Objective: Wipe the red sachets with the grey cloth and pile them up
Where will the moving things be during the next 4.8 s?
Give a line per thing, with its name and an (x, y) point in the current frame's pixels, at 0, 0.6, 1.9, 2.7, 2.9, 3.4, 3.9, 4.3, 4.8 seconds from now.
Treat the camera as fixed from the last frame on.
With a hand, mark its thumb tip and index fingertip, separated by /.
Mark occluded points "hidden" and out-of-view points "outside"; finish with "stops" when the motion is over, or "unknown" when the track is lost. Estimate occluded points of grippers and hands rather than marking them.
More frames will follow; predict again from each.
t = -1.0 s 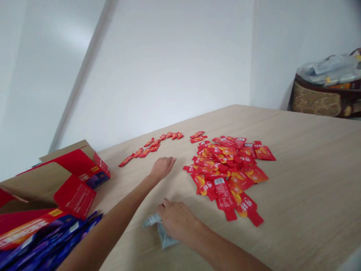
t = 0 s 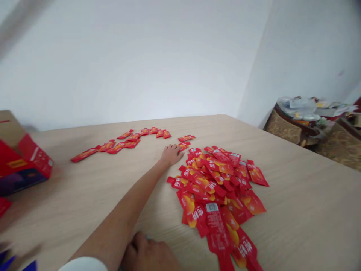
red sachet: (183, 147) (102, 257) outside outside outside outside outside outside outside
left hand: (182, 155)/(180, 149) outside unknown
right hand: (129, 265)/(125, 257) outside outside outside outside outside outside outside outside/(86, 255)

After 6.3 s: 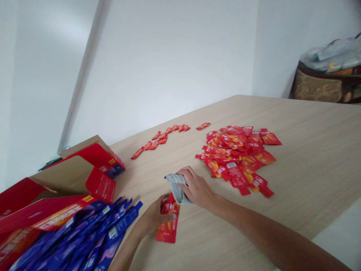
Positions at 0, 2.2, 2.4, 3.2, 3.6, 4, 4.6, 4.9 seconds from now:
grey cloth: (178, 187) hidden hidden (168, 210) (176, 214) (183, 201) (186, 193) (186, 190)
red sachet: (203, 126) (203, 126) (203, 126) (193, 136) (163, 160) (164, 240) (174, 234) (175, 232)
left hand: (174, 210)/(171, 199) (200, 138)/(199, 133) (202, 132)/(201, 127) (192, 142)/(189, 139) (162, 164)/(166, 169) (166, 247)/(169, 232) outside/(176, 244) outside/(187, 254)

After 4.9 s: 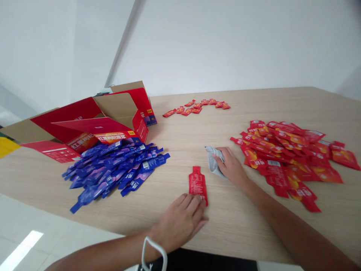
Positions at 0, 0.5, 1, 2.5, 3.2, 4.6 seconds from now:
grey cloth: (215, 161) (202, 178) (195, 165) (196, 163) (192, 176) (191, 202)
red sachet: (197, 187) (197, 189) (198, 189) (200, 190) (200, 195) (201, 180)
left hand: (207, 222)/(205, 206) (217, 260)/(201, 209) (212, 258)/(202, 209) (213, 252)/(202, 211) (212, 245)/(201, 213) (209, 241)/(203, 218)
right hand: (216, 155)/(215, 151) (203, 177)/(198, 170) (196, 165)/(193, 160) (197, 163)/(194, 158) (195, 173)/(189, 168) (196, 194)/(188, 191)

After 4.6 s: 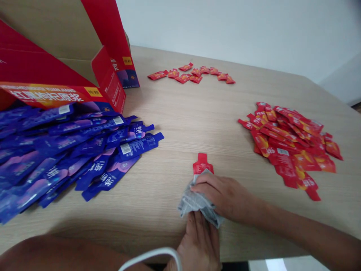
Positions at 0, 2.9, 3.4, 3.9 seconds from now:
red sachet: (203, 169) (292, 95) (292, 115) (294, 119)
left hand: (219, 244)/(210, 218) (340, 61)/(314, 64) (314, 99)/(303, 100) (282, 103)/(273, 104)

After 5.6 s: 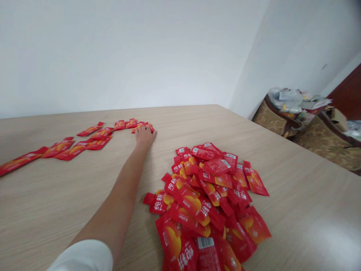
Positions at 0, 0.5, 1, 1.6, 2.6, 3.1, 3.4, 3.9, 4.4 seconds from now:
red sachet: (150, 127) (149, 126) (147, 138) hidden hidden hidden hidden hidden hidden
left hand: (155, 132)/(150, 128) (156, 134)/(152, 130) (143, 138)/(139, 137) unknown

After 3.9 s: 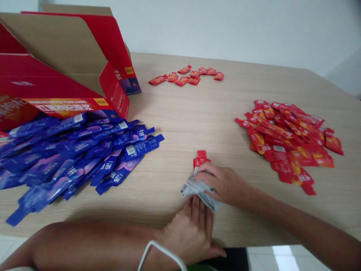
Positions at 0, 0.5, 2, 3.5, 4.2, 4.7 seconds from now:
grey cloth: (200, 192) (199, 187) (205, 143) (280, 154) (256, 149) (242, 147)
red sachet: (201, 163) (200, 160) (202, 176) (308, 71) (311, 111) hidden
left hand: (227, 257)/(209, 204) (220, 254)/(209, 205) (224, 251)/(210, 203) (310, 77)/(299, 77) (303, 122)/(306, 116) (258, 108)/(256, 102)
right hand: (204, 181)/(195, 173) (200, 179)/(196, 171) (206, 141)/(204, 134) (291, 201)/(278, 183) unknown

